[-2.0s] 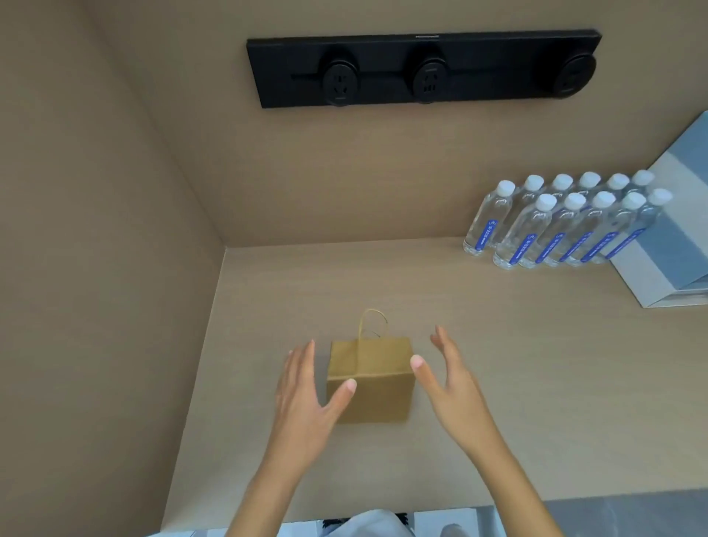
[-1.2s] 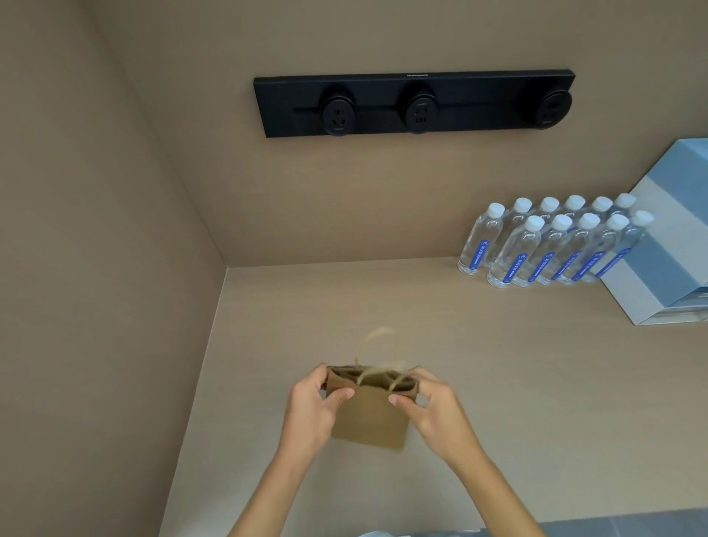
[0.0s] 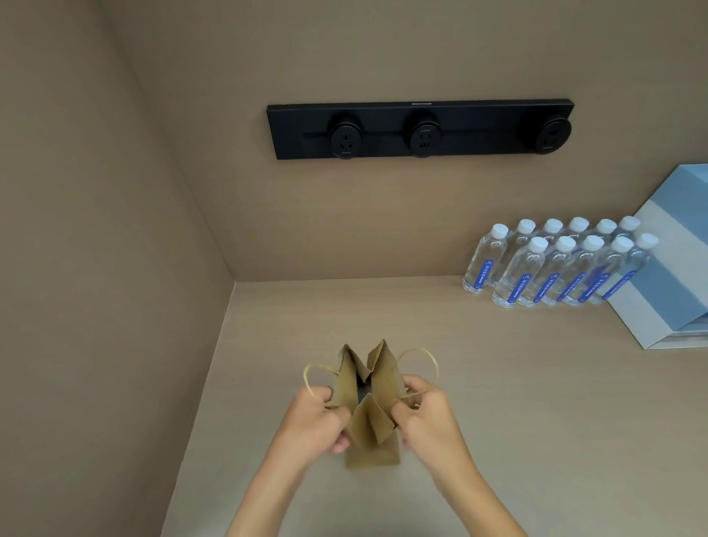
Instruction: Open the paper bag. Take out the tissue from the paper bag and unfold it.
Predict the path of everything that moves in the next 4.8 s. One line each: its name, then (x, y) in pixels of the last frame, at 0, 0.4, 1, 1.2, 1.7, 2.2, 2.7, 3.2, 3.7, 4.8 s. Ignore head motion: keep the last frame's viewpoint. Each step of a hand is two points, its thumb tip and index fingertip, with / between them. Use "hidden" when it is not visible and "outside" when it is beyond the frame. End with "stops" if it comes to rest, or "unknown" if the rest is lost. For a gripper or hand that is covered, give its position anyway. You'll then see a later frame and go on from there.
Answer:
brown paper bag: (370, 407) (360, 406) (356, 411) (351, 408) (359, 427) (378, 440) (382, 435) (371, 424) stops
white tissue: hidden (351, 405) (351, 405) (351, 405) (351, 405) (343, 433) (350, 407) (365, 352) (413, 253) (427, 322)
left hand: (337, 419)/(343, 420) (313, 396)/(309, 400) (317, 378)/(323, 372) (354, 410)/(350, 398) (309, 442)/(326, 386) (333, 447)/(340, 406) (336, 446)/(344, 398) (343, 372)/(342, 337) (401, 323)/(318, 200) (414, 318)/(405, 331)
right hand: (396, 408)/(383, 394) (408, 435)/(405, 360) (379, 385)/(386, 390) (389, 392)/(379, 382) (423, 427)/(401, 418) (393, 454)/(387, 445) (389, 438)/(379, 432) (414, 320)/(425, 332) (424, 234)/(443, 257) (414, 308)/(428, 309)

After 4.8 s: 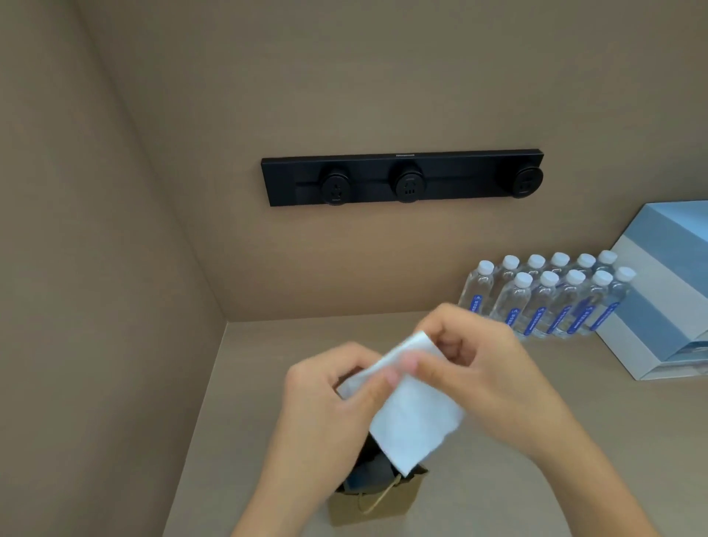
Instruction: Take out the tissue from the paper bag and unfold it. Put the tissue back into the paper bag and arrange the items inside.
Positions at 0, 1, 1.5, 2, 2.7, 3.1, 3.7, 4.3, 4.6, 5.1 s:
brown paper bag: (374, 492) (364, 467) (359, 492) (358, 512) (361, 510) (371, 511) (364, 500) (367, 489) (373, 496) (380, 482)
white tissue: (407, 404) (355, 464) hidden hidden hidden hidden hidden hidden hidden hidden
blue and white paper cup: (368, 476) (368, 476) hidden hidden hidden (344, 520) (344, 519) (342, 506) (345, 507) (356, 503)
left hand: (404, 369)/(396, 381) (320, 483)/(337, 450) (334, 503)/(298, 419) (321, 513)/(306, 445) (323, 520)/(318, 454) (326, 519)/(322, 456) (324, 510)/(321, 453) (320, 515)/(314, 461) (318, 514)/(312, 461) (335, 492)/(330, 442)
right hand: (404, 358)/(417, 357) (384, 475)/(379, 472) (336, 515)/(339, 516) (341, 529)/(340, 518) (359, 519)/(360, 511) (352, 505)/(361, 494) (348, 495)/(351, 511) (382, 484)/(390, 491) (390, 495)/(399, 502) (412, 487)/(416, 491)

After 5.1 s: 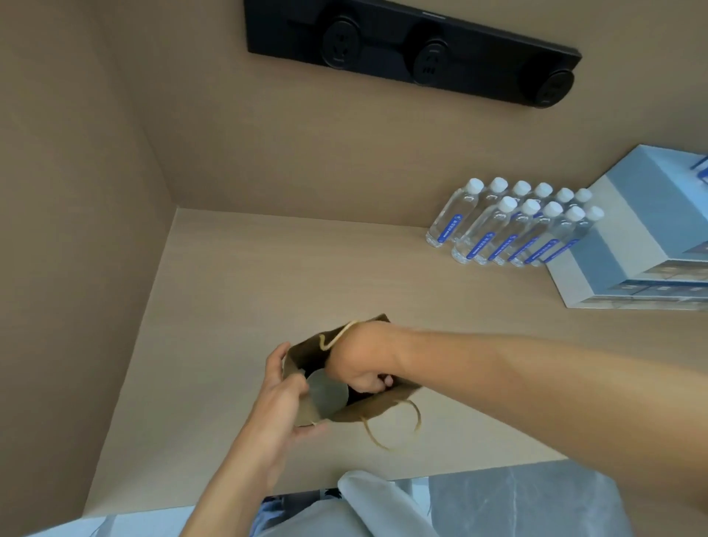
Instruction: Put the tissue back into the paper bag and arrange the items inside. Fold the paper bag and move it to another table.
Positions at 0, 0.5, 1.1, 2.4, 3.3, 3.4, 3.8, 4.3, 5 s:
brown paper bag: (348, 374) (345, 378) (348, 372) (351, 386) (341, 390) (336, 390) (334, 391) (388, 397) outside
left hand: (305, 382)/(299, 338) (315, 409)/(305, 339) (323, 405)/(330, 346) (322, 385)/(336, 388) (325, 386)/(330, 376) (316, 387)/(317, 383) (310, 385)/(316, 382) (363, 376)/(358, 374) outside
right hand: (379, 379)/(380, 382) (341, 388)/(331, 383) (340, 383)/(333, 380) (397, 370)/(409, 363) (364, 378)/(364, 359) (362, 380)/(362, 365) (361, 378)/(365, 386) (423, 393)/(420, 387) outside

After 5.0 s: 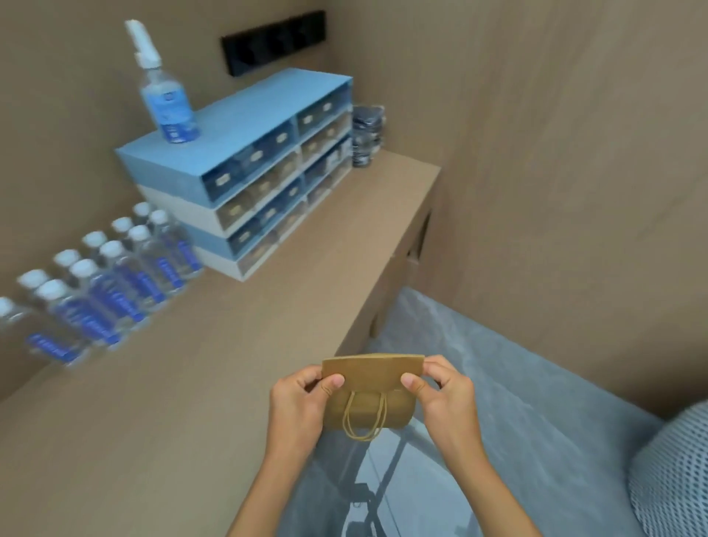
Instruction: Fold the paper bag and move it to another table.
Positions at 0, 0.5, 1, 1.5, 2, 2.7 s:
brown paper bag: (372, 392) (450, 261) (417, 175) (365, 165) stops
left hand: (337, 380)/(346, 376) (427, 251)/(434, 247) (398, 178)/(403, 174) (353, 173)/(357, 172) (354, 176)/(363, 167) (352, 179)/(351, 170)
right hand: (401, 378)/(394, 376) (475, 257)/(470, 254) (433, 170)/(432, 163) (368, 157)/(374, 152) (368, 160)/(373, 156) (364, 159)/(359, 154)

